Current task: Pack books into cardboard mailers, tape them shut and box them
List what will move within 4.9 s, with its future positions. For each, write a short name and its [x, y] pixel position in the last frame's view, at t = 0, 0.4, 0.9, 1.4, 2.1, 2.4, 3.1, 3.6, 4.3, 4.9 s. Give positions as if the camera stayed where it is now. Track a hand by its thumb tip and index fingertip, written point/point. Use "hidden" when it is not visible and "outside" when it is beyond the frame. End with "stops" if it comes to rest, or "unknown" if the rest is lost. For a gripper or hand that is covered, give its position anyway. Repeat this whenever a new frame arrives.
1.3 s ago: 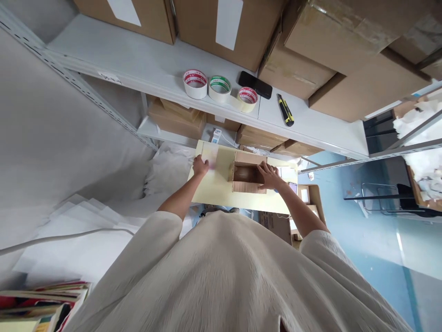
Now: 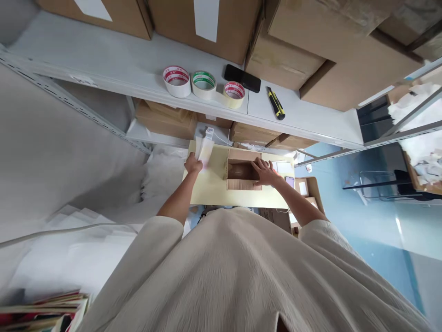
book in white foam wrap: [204, 151] [231, 137] [250, 168] [244, 171] [244, 171] [244, 171] hidden hidden hidden hidden
left hand: [202, 162]/[198, 155] [224, 151]/[219, 144] [237, 168]/[241, 165] [229, 162]/[225, 153] [232, 185]/[233, 163] [232, 179]/[231, 160] [233, 171]/[234, 157] [242, 180]/[247, 166] [241, 182]/[240, 165] [242, 182]/[240, 166]
right hand: [254, 185]/[251, 162] [251, 184]/[250, 160] [254, 182]/[263, 159] [264, 172]/[267, 162] [251, 182]/[256, 166] [254, 180]/[255, 167] [258, 169]/[258, 152] [256, 180]/[254, 168] [271, 184]/[271, 177] [275, 180]/[273, 178]

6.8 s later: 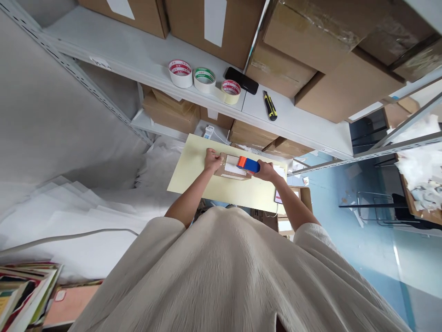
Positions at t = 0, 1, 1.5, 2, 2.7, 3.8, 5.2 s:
orange and blue tape dispenser: [249, 165] [238, 162] [238, 162] [239, 162] [239, 162] [271, 173] [257, 172]
right hand: [250, 174]/[255, 168] [247, 169]/[248, 163] [247, 170]/[248, 163] [247, 170]/[247, 163] [247, 170]/[247, 163] [275, 181]/[277, 175] [261, 180]/[260, 172]

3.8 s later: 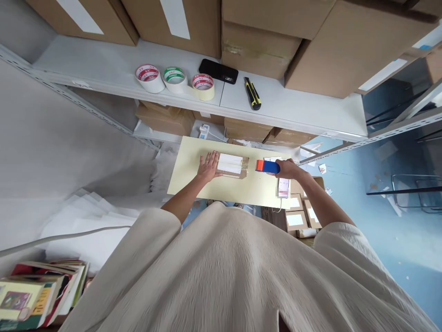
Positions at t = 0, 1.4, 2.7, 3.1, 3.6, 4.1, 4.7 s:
orange and blue tape dispenser: [268, 167] [254, 167] [267, 178] [267, 178] [267, 178] [265, 177] [262, 175]
left hand: [226, 174]/[219, 153] [224, 167]/[217, 153] [222, 176]/[221, 160] [219, 174]/[223, 162] [211, 163]/[211, 151] [223, 179]/[225, 165] [230, 173]/[232, 166]
right hand: [273, 176]/[275, 169] [260, 175]/[259, 166] [248, 178]/[251, 166] [238, 178]/[242, 165] [235, 170]/[243, 158] unknown

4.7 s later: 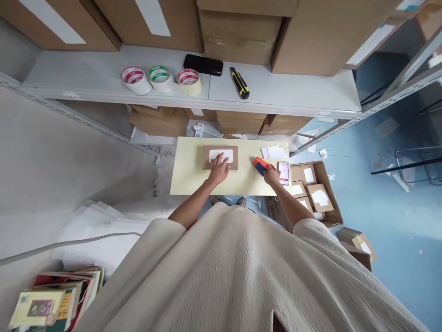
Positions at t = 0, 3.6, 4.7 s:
left hand: [228, 167]/[230, 160] [238, 167]/[241, 165] [242, 150]/[239, 143]

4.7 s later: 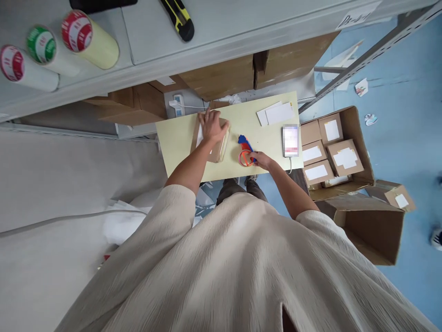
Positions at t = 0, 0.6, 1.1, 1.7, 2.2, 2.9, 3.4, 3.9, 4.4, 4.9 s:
small cardboard mailer box: [209, 136] [208, 133] [210, 129] [206, 127] [207, 127] [215, 128] [212, 123] [214, 124] [214, 128] [213, 128]
orange and blue tape dispenser: hidden [248, 158] [250, 158] [253, 158] [252, 159] [248, 148] [251, 157] [249, 159] [242, 155] [242, 156]
left hand: [228, 124]/[224, 114] [230, 152]/[231, 128] [237, 144]/[233, 122] [239, 127]/[234, 110] [230, 139]/[225, 113] [238, 126]/[223, 110] [234, 111]/[219, 99] [227, 142]/[227, 122] [235, 135]/[227, 118] [235, 135]/[228, 118]

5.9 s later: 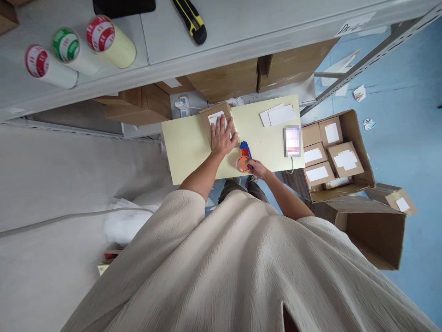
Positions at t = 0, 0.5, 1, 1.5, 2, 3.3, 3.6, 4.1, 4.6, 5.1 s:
small cardboard mailer box: [219, 126] [219, 127] [219, 129] [219, 133] [219, 133] [218, 132] [219, 133] [218, 139] stops
orange and blue tape dispenser: [244, 158] [245, 162] [250, 152] [249, 148] [252, 154] [251, 155] [256, 149] [262, 143] [278, 95] outside
left hand: [239, 133]/[231, 117] [239, 133]/[230, 117] [236, 127]/[224, 114] [244, 133]/[239, 117] [242, 131]/[238, 116] [241, 131]/[239, 117] [241, 128]/[237, 114] [225, 133]/[225, 121] [207, 145]/[212, 133] [209, 143]/[212, 132]
right hand: [243, 160]/[247, 163] [243, 165]/[247, 167] [247, 155]/[251, 156] [248, 152]/[251, 154] [249, 158]/[253, 158] [254, 153]/[255, 146] [259, 155]/[260, 147] [264, 138]/[265, 146] unknown

